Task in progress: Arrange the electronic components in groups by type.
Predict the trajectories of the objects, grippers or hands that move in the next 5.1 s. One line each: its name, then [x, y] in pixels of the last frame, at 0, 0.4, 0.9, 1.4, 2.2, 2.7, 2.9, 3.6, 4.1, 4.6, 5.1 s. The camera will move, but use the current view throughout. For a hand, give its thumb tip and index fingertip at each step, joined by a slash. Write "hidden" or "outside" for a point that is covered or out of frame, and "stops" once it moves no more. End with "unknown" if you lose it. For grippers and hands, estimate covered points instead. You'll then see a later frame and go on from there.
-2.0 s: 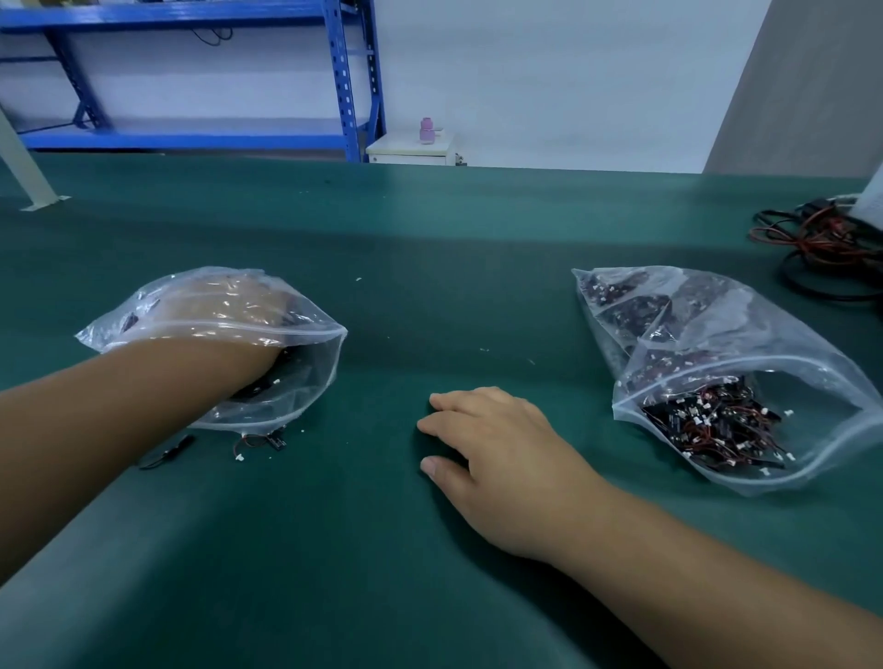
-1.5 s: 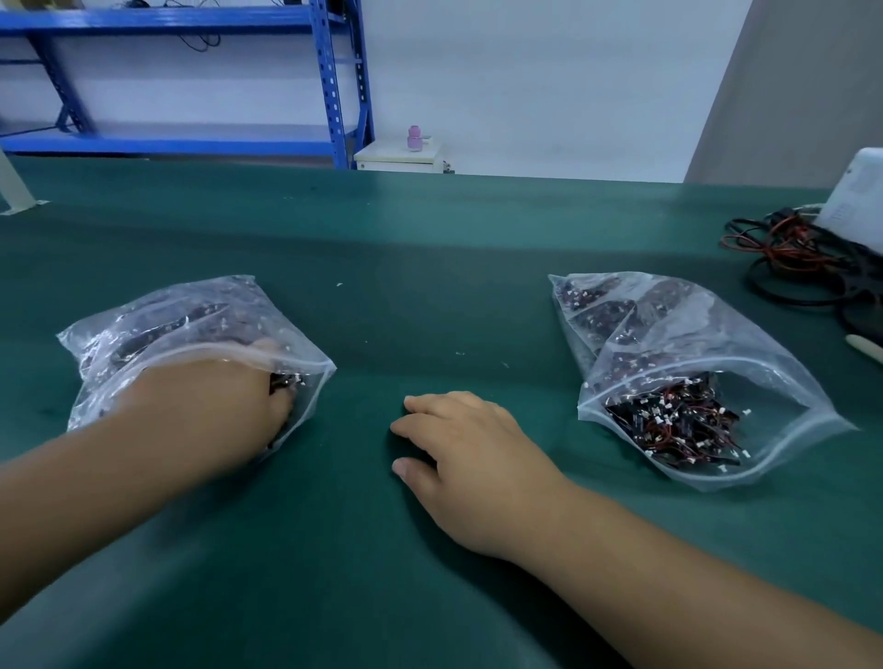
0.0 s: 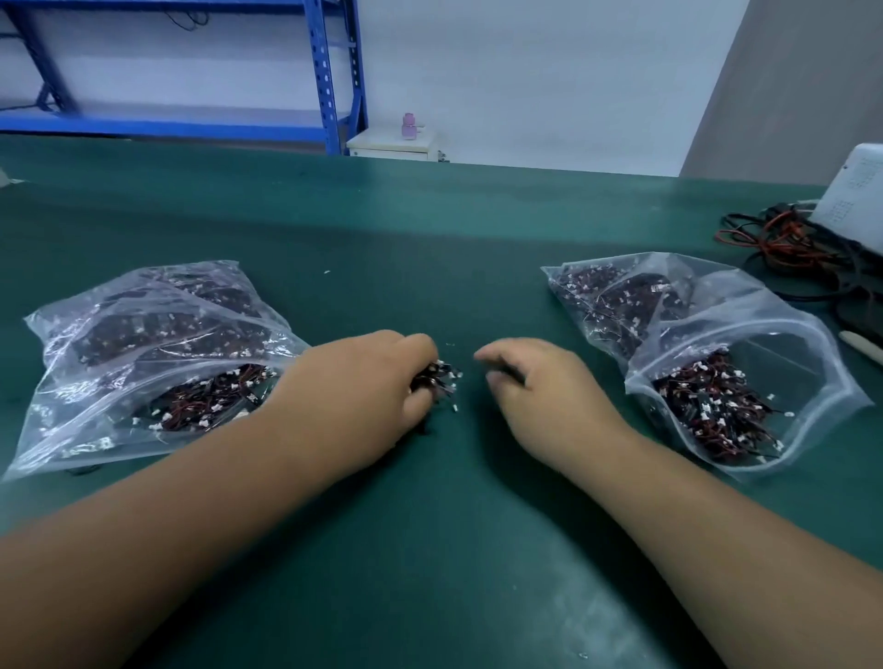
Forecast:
bunch of small wired circuit boards: [433, 379] [431, 427] [408, 416] [406, 403] [400, 399] [398, 406] [400, 403] [405, 392] [412, 401] [405, 409] [398, 418]
small black wired circuit board: hidden hidden hidden hidden [441, 413] [402, 477] stops
left hand: [432, 382]/[423, 364] [454, 452]/[439, 383] [407, 381]/[407, 343] [426, 412]/[432, 373] [408, 374]/[406, 375] [419, 361]/[412, 365] [420, 373]/[428, 372] [423, 402]/[426, 370] [416, 394]/[422, 384] [418, 403]/[409, 402] [418, 379]/[414, 385]
right hand: [494, 374]/[470, 357] [468, 429]/[441, 411] [445, 397]/[437, 383] [499, 369]/[477, 358] [457, 421]/[441, 415] [428, 409]/[429, 415] [426, 403]/[431, 406] [438, 393]/[448, 413] [457, 372]/[456, 393] [465, 392]/[443, 392] [455, 413]/[449, 403]

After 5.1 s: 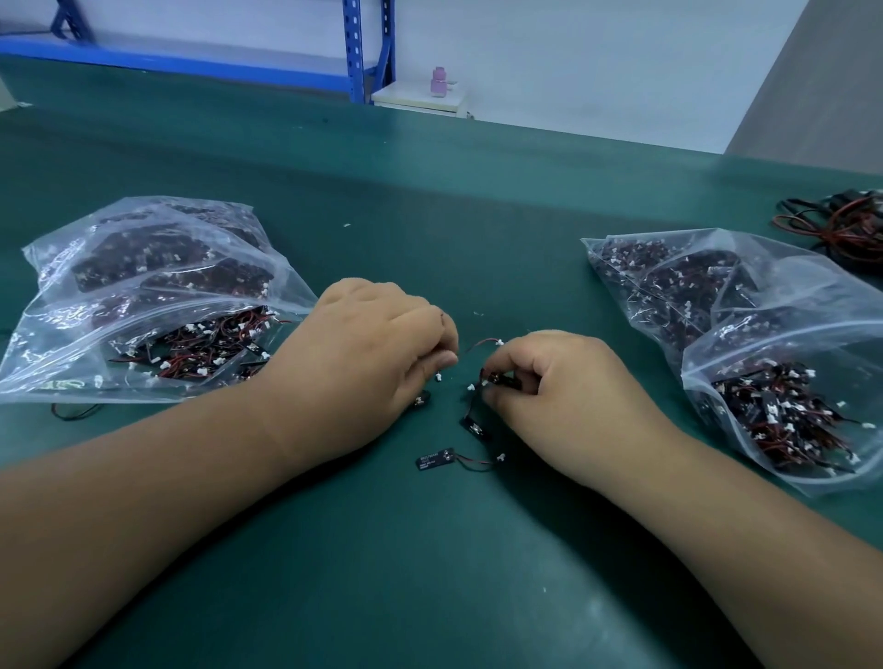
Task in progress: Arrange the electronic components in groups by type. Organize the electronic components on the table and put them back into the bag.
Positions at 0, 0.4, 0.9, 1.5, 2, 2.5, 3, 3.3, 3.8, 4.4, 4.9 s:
bunch of small wired circuit boards: [421, 389] hidden hidden hidden [420, 390] [414, 376] [421, 366] [426, 361] [420, 363] [412, 365] [419, 368]
small black wired circuit board: hidden hidden hidden hidden [500, 444] [507, 467] stops
small black wired circuit board: hidden hidden hidden hidden hidden hidden hidden hidden [467, 368] [471, 457] [473, 475]
left hand: [447, 348]/[440, 354] [439, 366]/[460, 363] [442, 367]/[460, 365] [462, 374]/[456, 369] [429, 372]/[431, 376] [428, 387]/[425, 385] [440, 369]/[436, 364] [444, 361]/[438, 357] [470, 368]/[471, 364] [431, 382]/[436, 366] [425, 374]/[427, 372]
right hand: [483, 389]/[477, 377] [472, 376]/[483, 391] [478, 364]/[472, 378] [478, 360]/[488, 342] [508, 416]/[505, 426] [469, 428]/[463, 412] [491, 429]/[495, 431] [518, 411]/[501, 410] [468, 376]/[471, 391] [471, 418]/[475, 432] [484, 382]/[480, 382]

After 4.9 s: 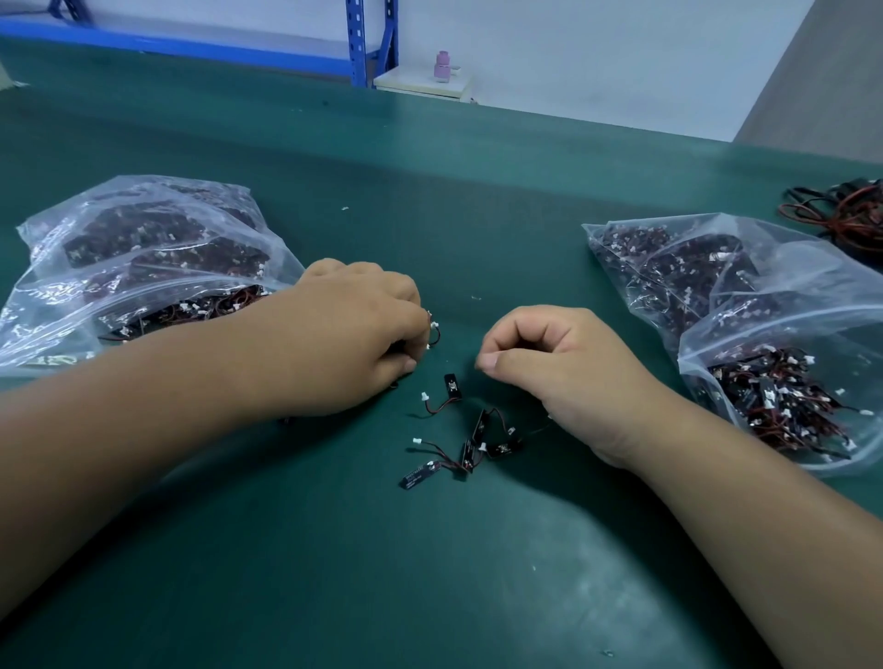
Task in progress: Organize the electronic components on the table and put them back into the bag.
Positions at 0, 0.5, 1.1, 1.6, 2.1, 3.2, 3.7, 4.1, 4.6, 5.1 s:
bunch of small wired circuit boards: [411, 346] [406, 347] [405, 358] [405, 358] [405, 358] [405, 358] [405, 358] [408, 350] [410, 343] [407, 327]
small black wired circuit board: hidden hidden [426, 310] [424, 284] [447, 306] [457, 406] [441, 441] stops
small black wired circuit board: hidden hidden hidden hidden hidden [437, 320] [453, 330] [462, 353] [513, 339] [459, 395]
left hand: [420, 356]/[423, 354] [409, 361]/[419, 341] [422, 312]/[433, 303] [431, 295]/[423, 281] [455, 320]/[449, 300] [440, 334]/[436, 325] [453, 340]/[452, 333] [479, 374]/[469, 347] [427, 355]/[427, 342] [422, 339]/[419, 323]
right hand: [478, 364]/[475, 364] [480, 358]/[479, 361] [476, 351]/[480, 358] [478, 341]/[483, 355] [467, 340]/[467, 289] [488, 407]/[490, 403] [468, 366]/[462, 355] [462, 357]/[463, 371] [508, 338]/[507, 344] [458, 392]/[455, 393]

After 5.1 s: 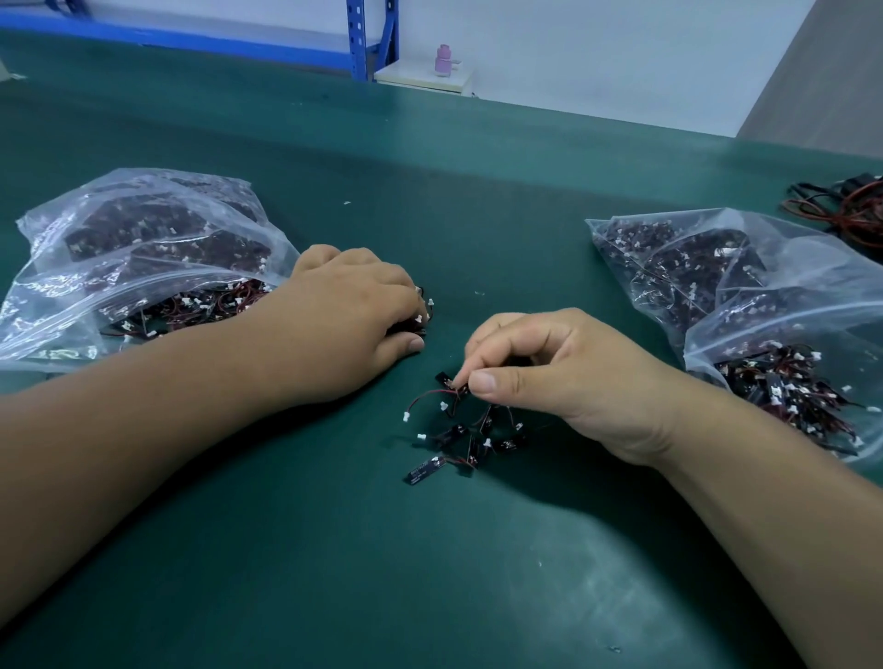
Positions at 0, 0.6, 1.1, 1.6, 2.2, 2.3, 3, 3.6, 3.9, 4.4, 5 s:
bunch of small wired circuit boards: [411, 321] [414, 325] [408, 327] [420, 345] hidden hidden hidden hidden hidden hidden hidden
small black wired circuit board: [464, 390] [416, 429] stops
small black wired circuit board: hidden hidden hidden [423, 349] [449, 350] [449, 342] [486, 359] [467, 420] stops
small black wired circuit board: hidden hidden hidden hidden hidden hidden hidden [434, 374] [439, 371] [432, 361] [470, 324]
small black wired circuit board: hidden hidden hidden hidden hidden hidden hidden hidden hidden [437, 359] [462, 329]
left hand: [426, 334]/[422, 318] [425, 334]/[420, 324] [423, 336]/[414, 330] [436, 320]/[423, 320] [464, 331]/[446, 330] [463, 330]/[443, 326] [439, 322]/[429, 308] [449, 344]/[458, 330] [439, 371]/[442, 361] [419, 340]/[406, 338] [457, 314]/[451, 322]
right hand: [463, 388]/[460, 388] [460, 388]/[458, 391] [449, 457]/[449, 432] [485, 434]/[481, 415] [460, 341]/[470, 352] [458, 340]/[470, 356] [486, 355]/[497, 364] [503, 342]/[499, 341] [493, 347]/[496, 346] [495, 347]/[496, 347] [484, 336]/[478, 314]

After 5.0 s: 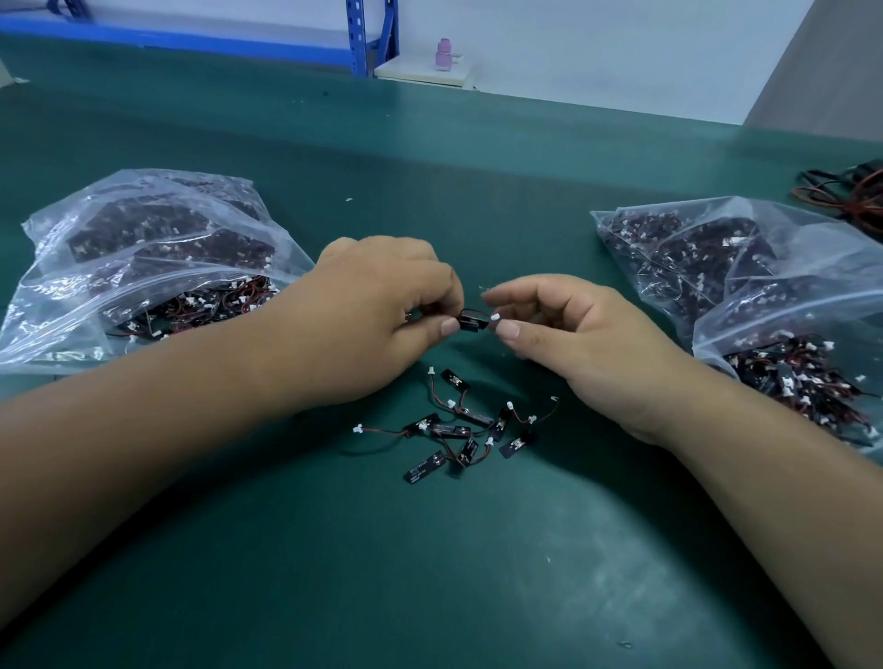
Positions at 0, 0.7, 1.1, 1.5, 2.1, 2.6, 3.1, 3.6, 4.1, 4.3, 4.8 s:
small black wired circuit board: [475, 319] [531, 289] [509, 376] [515, 375] [505, 371] [548, 479] [548, 479] [548, 479] hidden hidden hidden
small black wired circuit board: [466, 324] [457, 316] [449, 323] [450, 325] [450, 326] [449, 331] [479, 341] [462, 365] hidden hidden hidden
handful of black wired circuit boards: hidden hidden hidden hidden hidden hidden hidden [477, 429] [434, 421] [464, 396] [507, 437]
left hand: [461, 309]/[455, 317] [452, 309]/[452, 314] [440, 312]/[442, 315] [441, 313]/[441, 318] [442, 317]/[439, 319] [442, 322]/[440, 324] [474, 345]/[467, 340] [419, 322]/[431, 297] [421, 315]/[428, 307] [420, 314]/[429, 307] [427, 324]/[433, 318]
right hand: [489, 331]/[482, 309] [526, 295]/[523, 303] [510, 374]/[504, 394] [514, 373]/[505, 390] [511, 372]/[504, 368] [506, 388]/[500, 378] [508, 328]/[505, 334] [482, 386]/[438, 359] [405, 416]/[440, 421] [440, 391]/[478, 400] [507, 430]/[512, 432]

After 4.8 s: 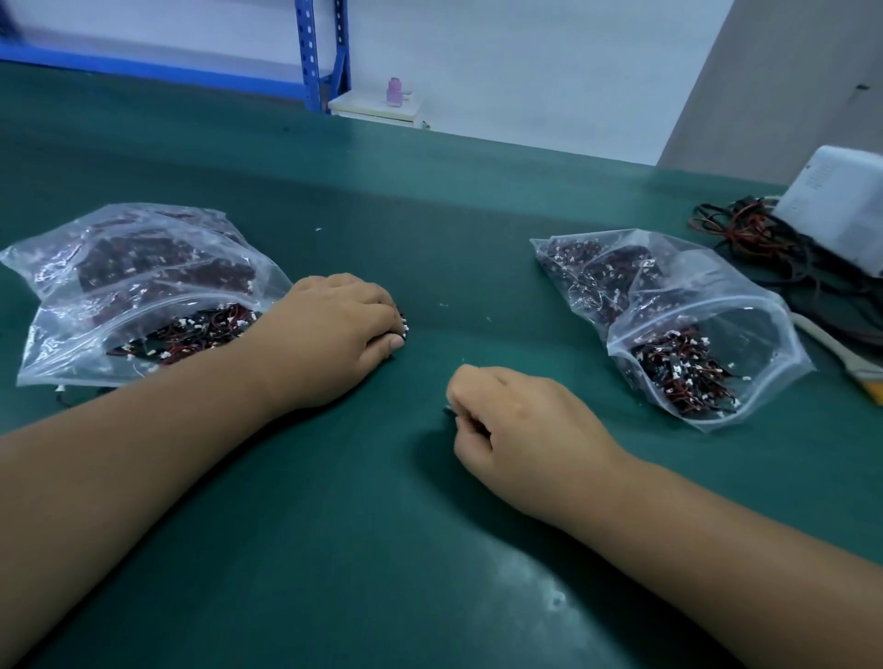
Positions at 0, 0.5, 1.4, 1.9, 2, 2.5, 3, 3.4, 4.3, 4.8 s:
bunch of small wired circuit boards: [397, 330] [397, 326] [391, 331] [395, 343] [397, 344] [421, 351] [396, 338] [397, 335] [406, 339] [411, 332]
handful of black wired circuit boards: [469, 421] [667, 370] [689, 336] hidden hidden hidden hidden hidden hidden hidden
small black wired circuit board: hidden hidden hidden hidden hidden hidden [442, 328] [441, 341] [399, 389] [423, 399]
left hand: [399, 335]/[402, 332] [402, 339]/[403, 330] [411, 341]/[401, 315] [413, 351]/[405, 330] [412, 355]/[407, 336] [418, 330]/[411, 321] [408, 347]/[405, 311] [392, 326]/[387, 317] [404, 340]/[401, 339] [409, 331]/[403, 328]
right hand: [469, 416]/[472, 416] [671, 373]/[657, 373] [669, 329]/[670, 356] [449, 417]/[468, 424] [431, 386]/[431, 375] [402, 363]/[411, 352] [451, 320]/[452, 341] [451, 333]/[441, 349] [404, 378]/[396, 388] [420, 378]/[426, 387]

